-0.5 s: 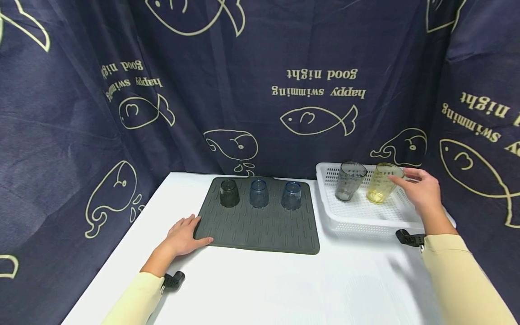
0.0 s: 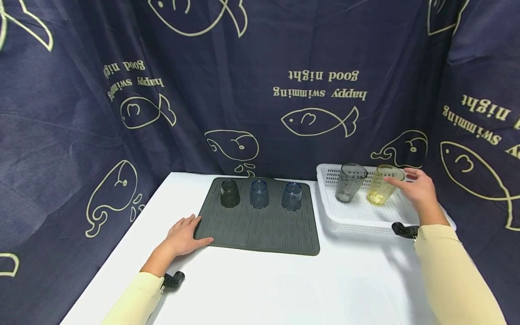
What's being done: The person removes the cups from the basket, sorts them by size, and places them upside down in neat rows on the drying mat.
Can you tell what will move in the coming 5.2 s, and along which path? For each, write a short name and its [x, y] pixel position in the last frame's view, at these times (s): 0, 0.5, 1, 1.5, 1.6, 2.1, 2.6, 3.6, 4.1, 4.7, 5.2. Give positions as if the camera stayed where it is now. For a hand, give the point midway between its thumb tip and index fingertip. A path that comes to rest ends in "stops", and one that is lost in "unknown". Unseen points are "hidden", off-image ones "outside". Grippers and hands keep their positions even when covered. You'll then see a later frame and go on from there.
tall yellow glass: [383, 184] [383, 184] [383, 184] [383, 183] [383, 184] [385, 186] [390, 181] [379, 185] [359, 195] [345, 204] [328, 216]
right hand: [401, 173] [401, 174] [401, 174] [394, 175] [392, 176] [392, 179] [399, 173] [389, 178] [369, 188] [353, 198] [335, 208]

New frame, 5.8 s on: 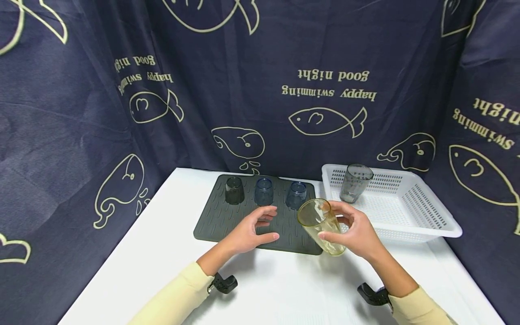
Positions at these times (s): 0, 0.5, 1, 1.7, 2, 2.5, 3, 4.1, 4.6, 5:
tall yellow glass: [323, 227] [314, 231] [305, 231] [302, 232] [301, 230] [300, 229] [294, 229] [282, 224] [277, 217] [274, 215]
left hand: [278, 222] [287, 228] [293, 230] [295, 232] [291, 230] [278, 227] [271, 228] [245, 225] [217, 221] [208, 224]
right hand: [324, 221] [310, 227] [301, 233] [298, 236] [299, 233] [309, 229] [314, 231] [300, 226] [295, 220] [292, 217]

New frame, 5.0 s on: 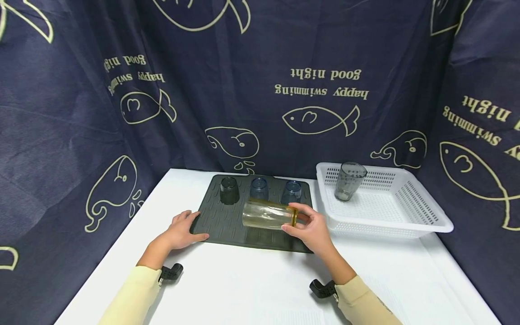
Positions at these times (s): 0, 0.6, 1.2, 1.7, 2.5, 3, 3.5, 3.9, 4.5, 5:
tall yellow glass: [269, 215] [265, 211] [261, 204] [256, 203] [246, 203] [243, 204] [242, 205] stops
right hand: [286, 217] [282, 211] [275, 202] [267, 198] [251, 192] [244, 191] [241, 192] [238, 193] stops

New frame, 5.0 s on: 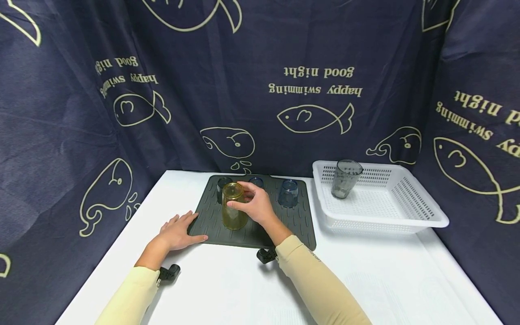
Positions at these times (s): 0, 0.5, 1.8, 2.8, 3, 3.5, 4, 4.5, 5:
right hand: [233, 194] [234, 197] [265, 216] [311, 225] [321, 222] [353, 204] [380, 181] [377, 166] [368, 158]

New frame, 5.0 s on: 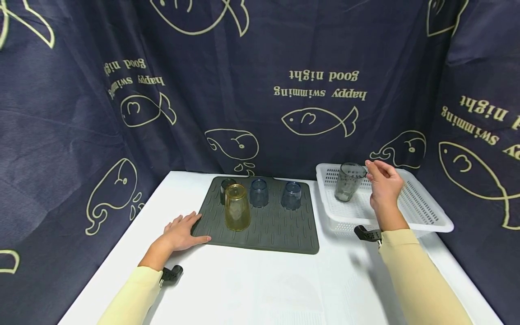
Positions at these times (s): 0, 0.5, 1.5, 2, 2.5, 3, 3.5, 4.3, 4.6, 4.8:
left hand: [204, 228] [204, 228] [228, 240] [246, 241] [258, 241] [262, 238] [264, 237] [265, 229] [265, 225] [264, 220]
right hand: [372, 161] [368, 162] [363, 164] [361, 170] [357, 174] [353, 177] [354, 177] [357, 170] [356, 173] [355, 174]

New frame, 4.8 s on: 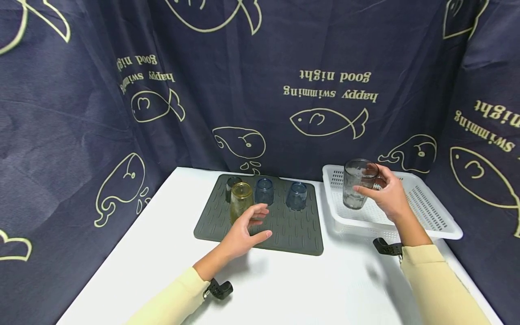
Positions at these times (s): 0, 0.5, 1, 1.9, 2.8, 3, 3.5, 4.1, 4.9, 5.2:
tall gray glass: [359, 184] [349, 190] [338, 202] [321, 226] [310, 234] [308, 235] [305, 236] [303, 234] [302, 233] [298, 233]
left hand: [270, 219] [269, 215] [272, 217] [282, 225] [292, 231] [294, 233] [298, 234] [295, 235] [279, 231] [275, 231]
right hand: [363, 176] [352, 183] [339, 196] [320, 222] [308, 237] [306, 238] [304, 240] [304, 237] [319, 231] [320, 233]

